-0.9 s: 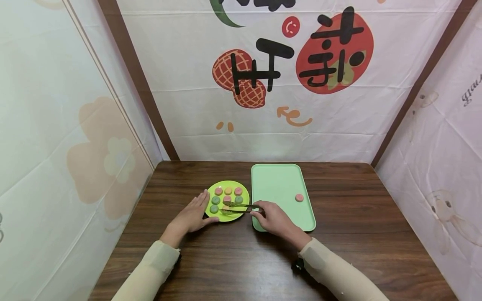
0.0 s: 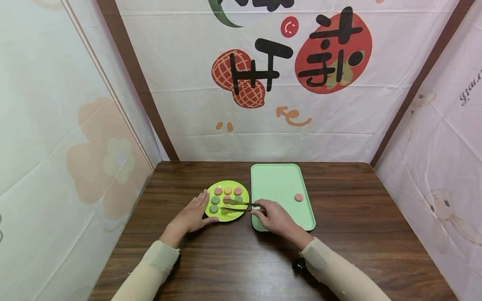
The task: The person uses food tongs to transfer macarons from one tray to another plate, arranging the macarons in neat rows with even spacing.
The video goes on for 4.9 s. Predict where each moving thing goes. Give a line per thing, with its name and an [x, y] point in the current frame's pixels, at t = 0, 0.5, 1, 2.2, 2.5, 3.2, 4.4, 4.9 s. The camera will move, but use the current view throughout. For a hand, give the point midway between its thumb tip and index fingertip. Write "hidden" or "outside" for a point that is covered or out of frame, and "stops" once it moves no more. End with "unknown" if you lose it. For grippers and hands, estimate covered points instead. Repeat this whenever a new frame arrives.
metal food tongs: [243, 207] [250, 203] [257, 200] [281, 195] [288, 196] [304, 196] [313, 198] [314, 200]
right hand: [242, 210] [247, 206] [257, 203] [281, 200] [287, 199] [304, 201] [312, 204] [313, 204]

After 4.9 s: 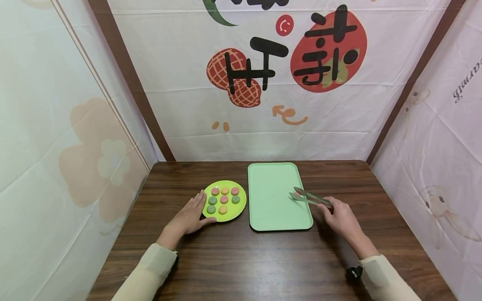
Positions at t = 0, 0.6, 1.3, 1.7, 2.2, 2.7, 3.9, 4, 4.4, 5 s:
metal food tongs: [311, 198] [311, 198] [305, 196] [299, 195] [291, 196] [283, 197] [265, 199] [264, 200] [259, 202] [253, 204]
pink macaron: [297, 195] [297, 194] [291, 192] [285, 191] [277, 193] [269, 194] [250, 198] [249, 198] [244, 201] [237, 204]
right hand: [310, 203] [310, 203] [304, 202] [298, 201] [290, 201] [282, 202] [265, 204] [263, 204] [258, 206] [251, 207]

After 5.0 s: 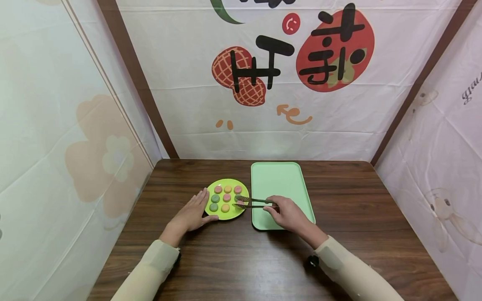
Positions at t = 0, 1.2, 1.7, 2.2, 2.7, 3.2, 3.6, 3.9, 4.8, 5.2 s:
metal food tongs: [255, 203] [252, 204] [252, 204] [252, 204] [254, 203] [261, 201] [270, 199] [276, 197] [299, 192] [309, 190]
right hand: [254, 206] [251, 206] [251, 205] [251, 205] [253, 205] [260, 204] [269, 202] [275, 201] [298, 197] [307, 196]

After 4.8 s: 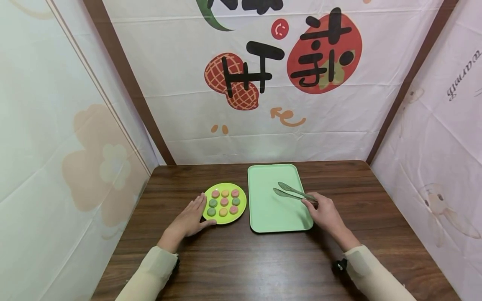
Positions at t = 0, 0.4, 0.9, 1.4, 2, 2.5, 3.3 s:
metal food tongs: [295, 193] [305, 191] [315, 190] [320, 190] [325, 189] [323, 190] [319, 193]
right hand: [294, 199] [303, 197] [312, 196] [318, 194] [321, 195] [320, 196] [315, 205]

